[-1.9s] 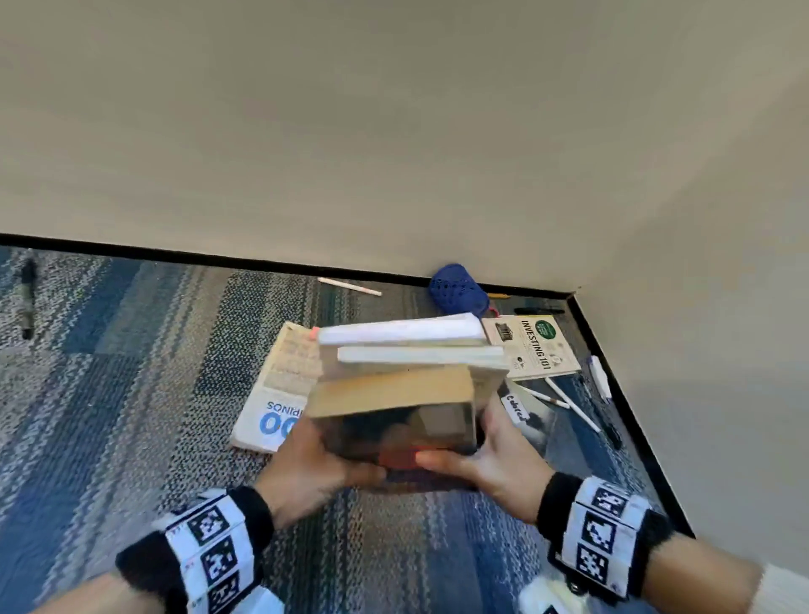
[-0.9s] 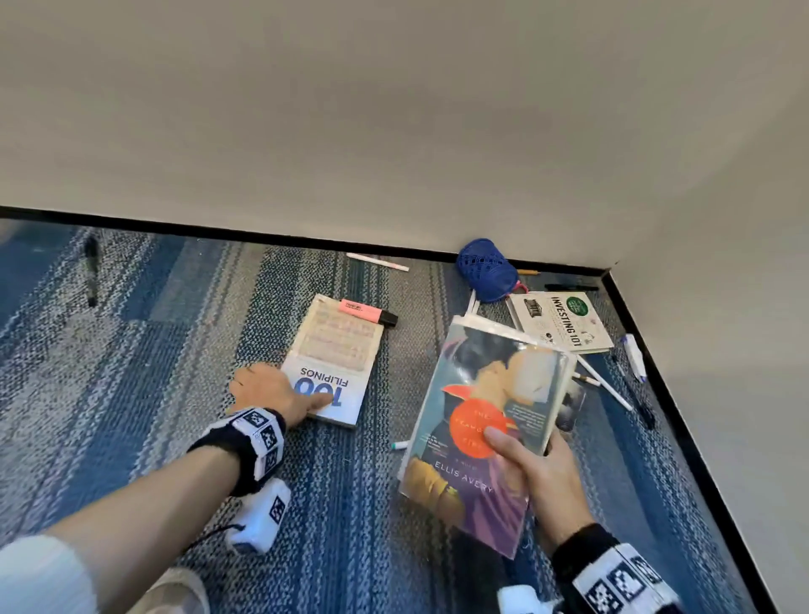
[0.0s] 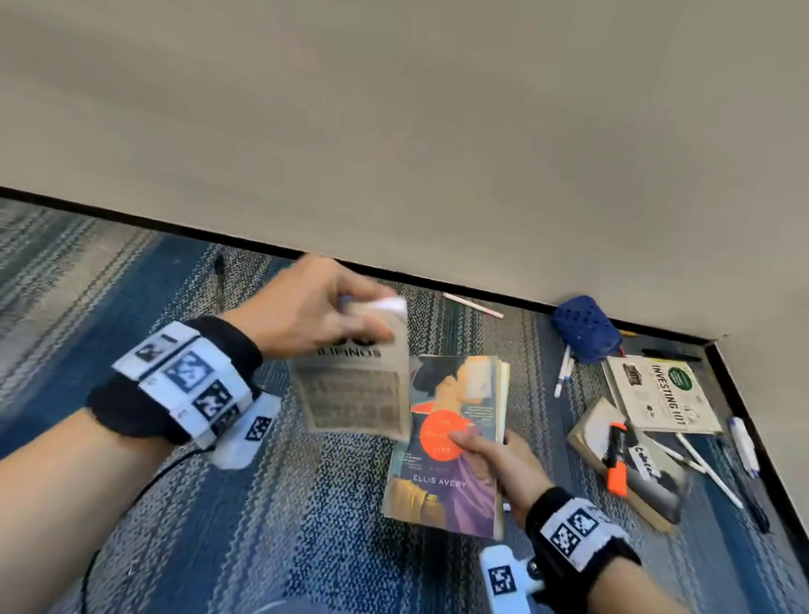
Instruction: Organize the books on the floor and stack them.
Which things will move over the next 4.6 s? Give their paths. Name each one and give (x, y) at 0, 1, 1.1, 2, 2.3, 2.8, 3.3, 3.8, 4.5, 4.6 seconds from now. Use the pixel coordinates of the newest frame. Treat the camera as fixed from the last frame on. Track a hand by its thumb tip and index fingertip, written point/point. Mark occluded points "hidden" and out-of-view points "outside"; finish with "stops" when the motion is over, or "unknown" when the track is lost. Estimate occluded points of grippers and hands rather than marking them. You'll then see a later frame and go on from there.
stack of books with colorful Ellis Avery cover: (446, 443) (449, 348) (444, 326) (421, 320) (369, 374) (399, 433) stops
white 100 Filipinos book: (354, 373) (432, 444) (434, 432) (413, 416) (405, 438) (408, 395) (411, 357) stops
Wuthering Heights paperback with white label: (632, 463) (632, 463) (632, 463) (632, 463) (632, 463) (632, 463) (640, 461) (651, 504) (623, 358) (632, 370)
white Investing 101 book: (662, 394) (662, 394) (662, 394) (662, 394) (662, 394) (662, 394) (662, 394) (653, 393) (683, 392) (699, 403)
left hand: (392, 336)/(401, 300) (430, 408)/(395, 382) (434, 402)/(408, 374) (415, 399)/(385, 361) (403, 387)/(378, 407) (556, 389)/(526, 371) (601, 421)/(575, 407) (632, 487)/(596, 449) (578, 360)/(572, 340) (609, 371)/(578, 353)
right hand: (451, 442)/(456, 430) (450, 457)/(458, 405) (455, 449)/(464, 387) (434, 410)/(445, 373) (446, 403)/(452, 390) (651, 436)/(655, 444) (691, 437)/(708, 447) (669, 417)/(685, 422) (714, 382)/(710, 387) (760, 377)/(743, 383)

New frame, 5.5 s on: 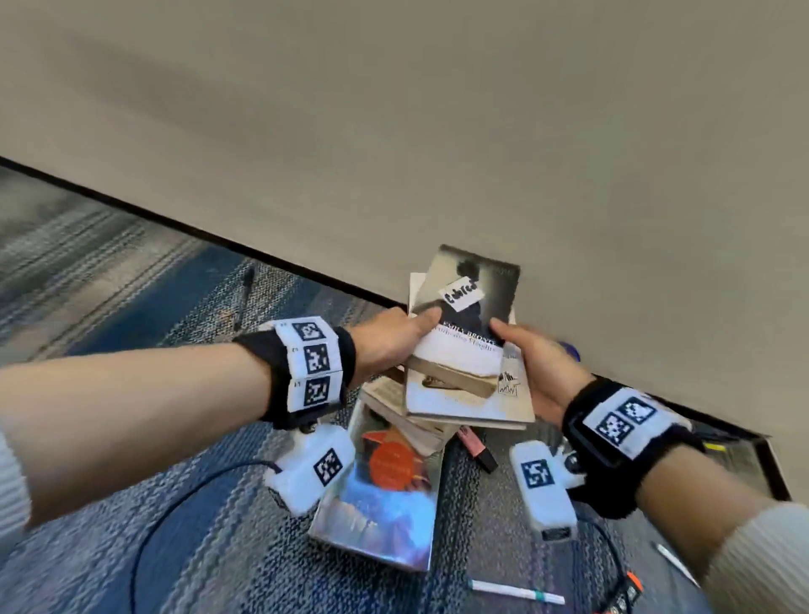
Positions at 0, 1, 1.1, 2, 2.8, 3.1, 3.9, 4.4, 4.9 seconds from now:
stack of books with colorful Ellis Avery cover: (382, 491) (382, 491) (382, 491) (420, 325) (416, 371) (422, 340) (767, 119) hidden hidden
white 100 Filipinos book: (398, 415) hidden hidden hidden (414, 420) (422, 380) hidden hidden hidden
Wuthering Heights paperback with white label: (463, 317) (391, 426) (395, 426) (429, 424) (408, 492) (420, 469) outside hidden hidden
white Investing 101 book: (470, 395) (401, 513) (401, 513) (368, 508) (421, 440) (432, 384) hidden hidden hidden
left hand: (445, 305)/(431, 343) (398, 438)/(375, 419) (396, 433)/(393, 433) (417, 435)/(391, 357) (395, 517)/(371, 376) (410, 465)/(382, 341) unknown
right hand: (483, 325)/(470, 331) (413, 430)/(424, 436) (416, 427)/(410, 434) (436, 448)/(431, 398) (427, 518)/(453, 408) (442, 465)/(459, 376) unknown

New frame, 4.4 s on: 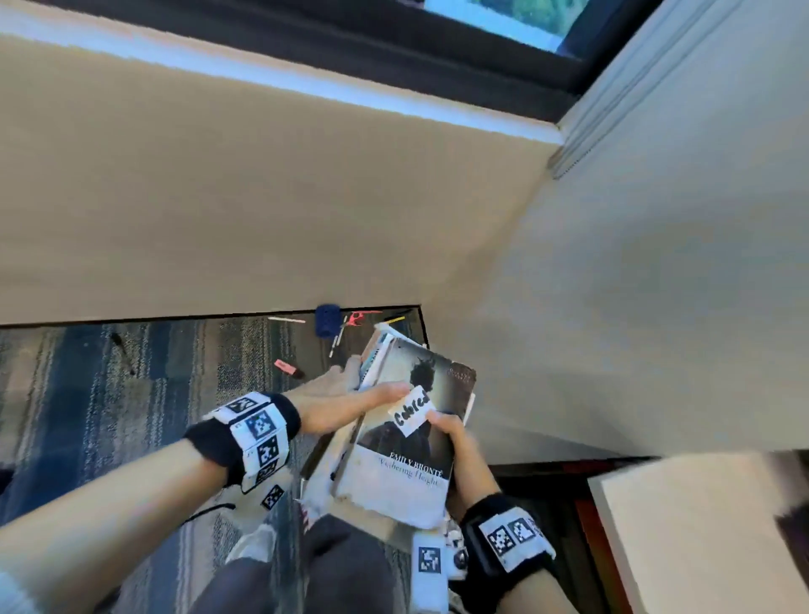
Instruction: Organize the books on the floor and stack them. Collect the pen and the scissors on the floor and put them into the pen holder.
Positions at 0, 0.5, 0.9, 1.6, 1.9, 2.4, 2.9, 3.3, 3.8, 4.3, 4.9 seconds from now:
stack of books with colorful Ellis Avery cover: (377, 342) (646, 499) (766, 558) (700, 583) (701, 548) (702, 494) (702, 494) hidden hidden hidden hidden
Wuthering Heights paperback with white label: (407, 433) (613, 593) outside (732, 549) (749, 476) (738, 485) (738, 485) hidden hidden hidden hidden
white Investing 101 book: (360, 506) outside outside outside outside outside hidden hidden hidden hidden hidden
white pen with teal band: (320, 412) (320, 412) (320, 412) (320, 412) (320, 412) (320, 412) (320, 412) (320, 412) (319, 415) (396, 381) (413, 384)
left hand: (403, 384)/(381, 371) (740, 604)/(656, 540) outside/(790, 596) (800, 583)/(748, 535) outside/(779, 514) (613, 489)/(598, 493) (384, 406)/(377, 415) (300, 402)/(297, 405) (323, 377)/(321, 377) (375, 372)/(375, 365) (397, 382)/(392, 376)
right hand: (422, 409)/(414, 405) outside/(670, 595) outside outside/(784, 555) outside/(781, 491) outside (480, 424)/(480, 417) (361, 407)/(362, 404) (335, 407)/(332, 407) (405, 385)/(405, 384) (414, 369)/(413, 371)

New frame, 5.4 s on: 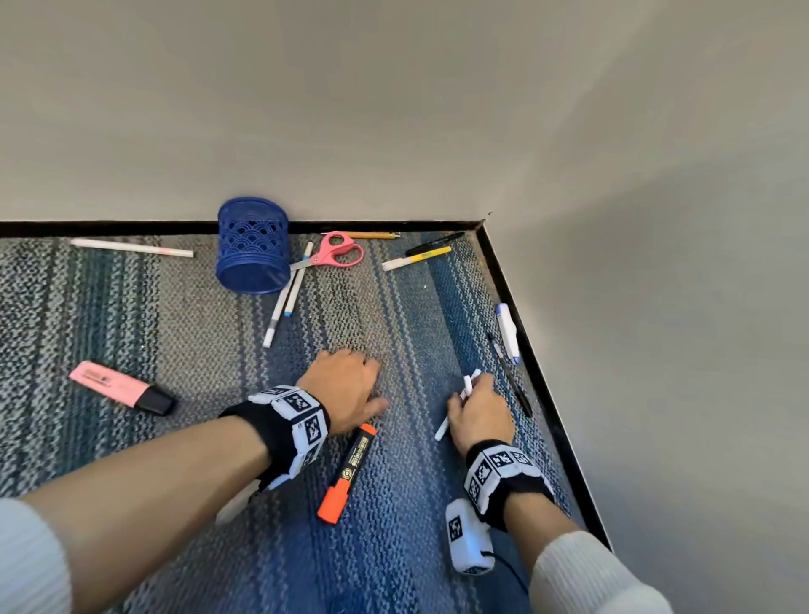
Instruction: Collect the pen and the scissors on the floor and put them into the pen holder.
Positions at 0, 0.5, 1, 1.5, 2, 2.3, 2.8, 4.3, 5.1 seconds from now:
pink highlighter with black cap: (121, 387) (121, 387) (121, 387) (127, 407) (132, 427) (117, 417) outside hidden (265, 331)
orange and black highlighter: (346, 473) (343, 436) (371, 365) (262, 404) (222, 453) (247, 414) outside (189, 269) (283, 300)
white pen with teal band: (455, 408) (476, 414) (502, 421) hidden hidden hidden hidden hidden hidden
black pen with clear barrel: (511, 376) (506, 369) (447, 398) hidden hidden hidden hidden hidden hidden
black capped pen: outside outside outside outside outside outside outside (311, 289) (331, 300)
white pen with pink band: (131, 247) (131, 247) (131, 247) (131, 247) (131, 247) (131, 247) (131, 247) (131, 247) (244, 301)
left hand: (393, 397)/(368, 372) (381, 408)/(361, 402) (380, 367)/(362, 388) (273, 454)/(263, 431) (92, 431)/(111, 392) (99, 438)/(100, 436) outside (154, 322)/(151, 330) (216, 322)/(216, 310)
right hand: (452, 392)/(470, 389) (513, 404)/(528, 397) (490, 370)/(489, 385) (237, 424)/(266, 402) (215, 442)/(264, 460) (242, 417)/(251, 430) outside (195, 270)/(205, 260) (246, 291)/(250, 295)

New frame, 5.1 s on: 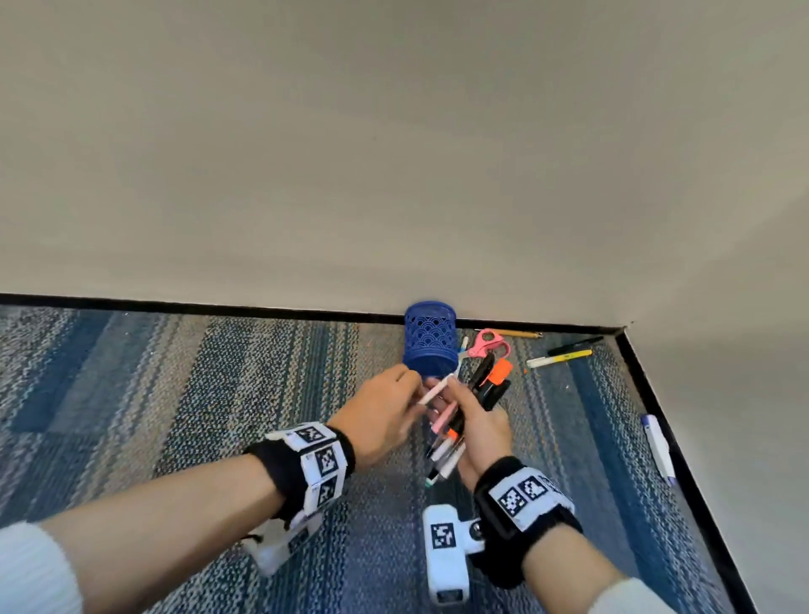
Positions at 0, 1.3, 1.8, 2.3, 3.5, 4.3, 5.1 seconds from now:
blue mesh pen holder: (431, 338) (449, 366) (410, 413) (358, 379) (334, 394) (356, 390) (361, 398)
pink highlighter with black cap: (445, 415) hidden hidden (360, 355) (310, 385) hidden (368, 359)
orange and black highlighter: (480, 396) (524, 396) (450, 373) (383, 351) (327, 371) (366, 371) (383, 373)
white pen with gray band: (440, 403) (440, 403) (440, 403) (440, 403) (384, 350) (458, 347) (397, 344)
white pen with blue tip: (460, 361) (460, 361) (460, 361) (460, 361) (460, 361) (457, 381) (412, 341)
left hand: (422, 405)/(420, 395) (436, 407)/(428, 345) (413, 460)/(401, 385) (362, 424)/(337, 358) (332, 433)/(311, 368) (345, 436)/(328, 372) (346, 440)/(342, 386)
right hand: (444, 383)/(439, 384) (518, 423)/(534, 406) (433, 396)/(422, 383) (450, 378)/(459, 370) (388, 352)/(394, 336) (446, 358)/(470, 348) (405, 359)/(418, 355)

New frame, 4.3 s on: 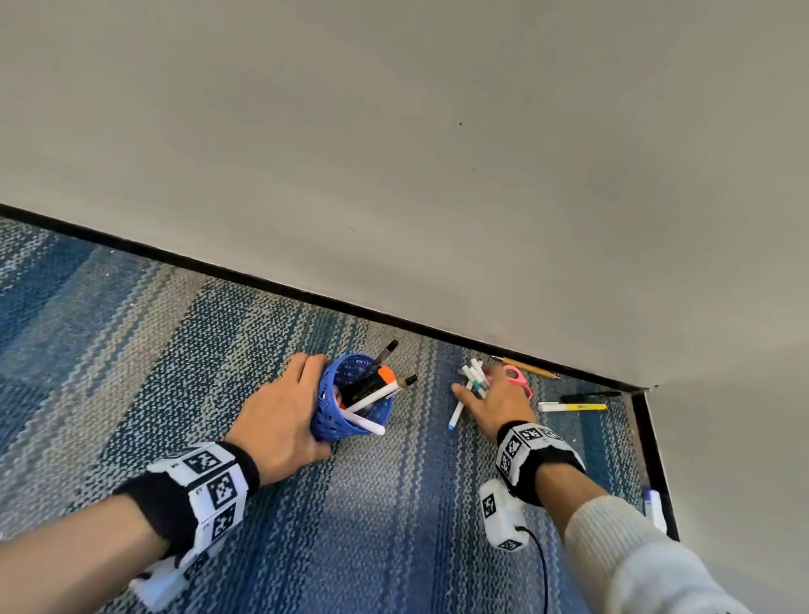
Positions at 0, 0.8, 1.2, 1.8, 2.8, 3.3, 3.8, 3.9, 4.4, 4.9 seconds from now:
blue mesh pen holder: (353, 398) (358, 412) (394, 456) (470, 478) (462, 450) (451, 420) (454, 419) (455, 422) (456, 418) (460, 423)
orange and black highlighter: (372, 384) (392, 393) hidden hidden (497, 449) (481, 398) (483, 399) (483, 404) (483, 402) (488, 409)
white pen with gray band: (473, 375) (418, 371) hidden hidden hidden hidden hidden hidden hidden hidden
white pen with blue tip: (460, 408) (430, 367) hidden hidden hidden hidden hidden hidden hidden hidden
yellow pen with white cap: (573, 406) (573, 406) (573, 406) (573, 406) (573, 406) (555, 417) (604, 396) (570, 392) (519, 366) (549, 380)
slim black pen: (589, 396) (589, 396) (589, 396) (589, 396) (589, 396) (589, 396) (579, 398) (595, 398) (523, 376) (560, 394)
orange mechanical pencil: (528, 367) (528, 367) (528, 367) (528, 367) (528, 367) (528, 367) (528, 367) (528, 367) (504, 361) (552, 391)
left hand: (333, 453)/(328, 375) (335, 465)/(342, 396) (369, 502)/(384, 436) (454, 530)/(473, 452) (444, 503)/(458, 423) (455, 464)/(432, 407) stops
right hand: (457, 383)/(483, 377) (423, 388)/(438, 386) (426, 425)/(417, 411) (515, 458)/(502, 422) (511, 418)/(501, 382) (566, 422)/(563, 411) (580, 403)/(606, 403) (580, 413)/(583, 397) (528, 387)/(528, 369) (545, 399)/(559, 392)

